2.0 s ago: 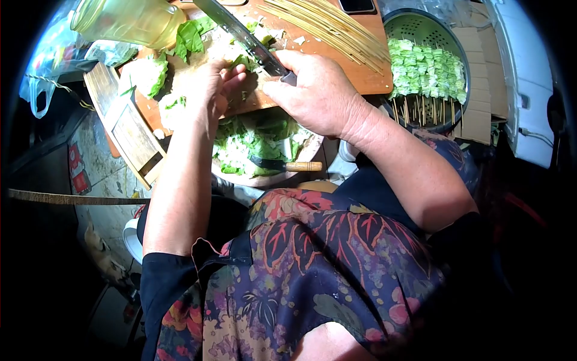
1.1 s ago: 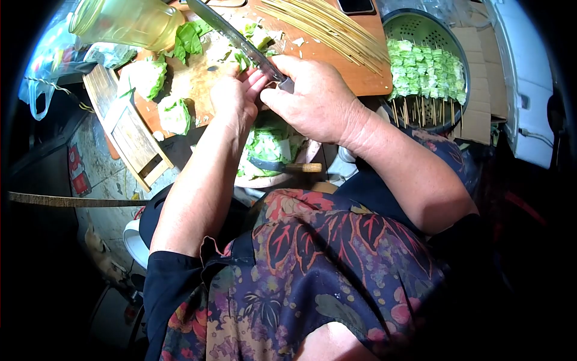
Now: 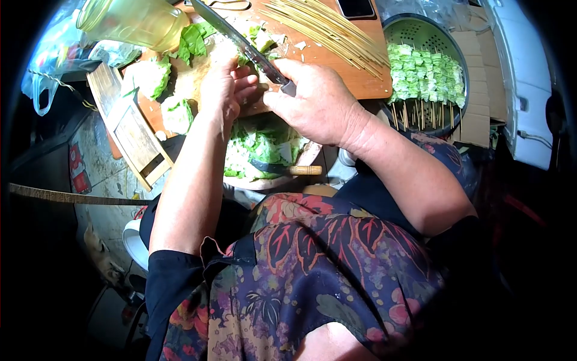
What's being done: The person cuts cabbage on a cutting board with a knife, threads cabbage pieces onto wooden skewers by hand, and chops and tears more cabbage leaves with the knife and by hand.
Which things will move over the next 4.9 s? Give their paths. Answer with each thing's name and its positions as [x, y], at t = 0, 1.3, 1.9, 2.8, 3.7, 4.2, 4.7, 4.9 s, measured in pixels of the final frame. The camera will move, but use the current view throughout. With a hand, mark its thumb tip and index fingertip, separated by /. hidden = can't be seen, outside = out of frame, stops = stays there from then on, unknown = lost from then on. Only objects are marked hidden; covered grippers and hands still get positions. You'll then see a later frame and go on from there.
cleaver with wooden handle: [250, 51] [250, 51] [255, 50] [267, 47] [316, 40] stops
small stack of cut cabbage pieces: [242, 60] [245, 89] [249, 81] [250, 87] [230, 145] [194, 105] [174, 103] [183, 108]
left hand: [233, 57]/[240, 63] [222, 89]/[216, 76] [245, 84]/[240, 63] [242, 82]/[239, 67] [226, 112]/[231, 101] [215, 88]/[219, 85] [206, 89]/[207, 87] [209, 94]/[208, 90]
right hand: [277, 95]/[278, 85] [271, 98]/[270, 85] [280, 93]/[279, 81] [292, 92]/[291, 69] [253, 106]/[250, 92] [231, 84]/[233, 68] [223, 74]/[225, 65] [224, 80]/[229, 86]

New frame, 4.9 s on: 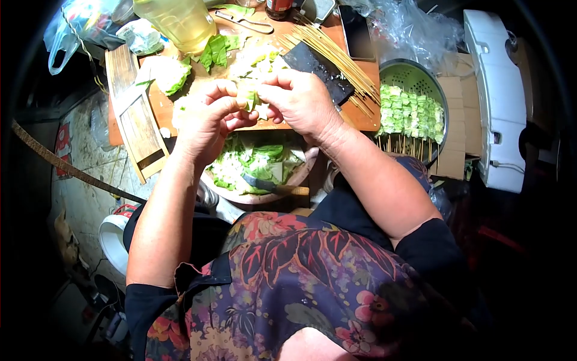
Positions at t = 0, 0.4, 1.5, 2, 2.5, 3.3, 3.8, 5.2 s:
small stack of cut cabbage pieces: [249, 96] [248, 97] [175, 84] [153, 94] [156, 101] [159, 103] [162, 104] [175, 99]
left hand: [240, 98]/[238, 95] [239, 98]/[236, 93] [198, 75]/[202, 76] [190, 80]/[192, 79] [195, 82]/[197, 81] [201, 84]/[200, 82] [203, 86]/[202, 84] [213, 83]/[211, 81]
right hand: [257, 89]/[256, 96] [264, 90]/[263, 83] [262, 82]/[263, 79] [259, 75]/[257, 75] [262, 81]/[259, 77] [264, 79]/[262, 78] [265, 83]/[263, 79] [270, 96]/[274, 86]

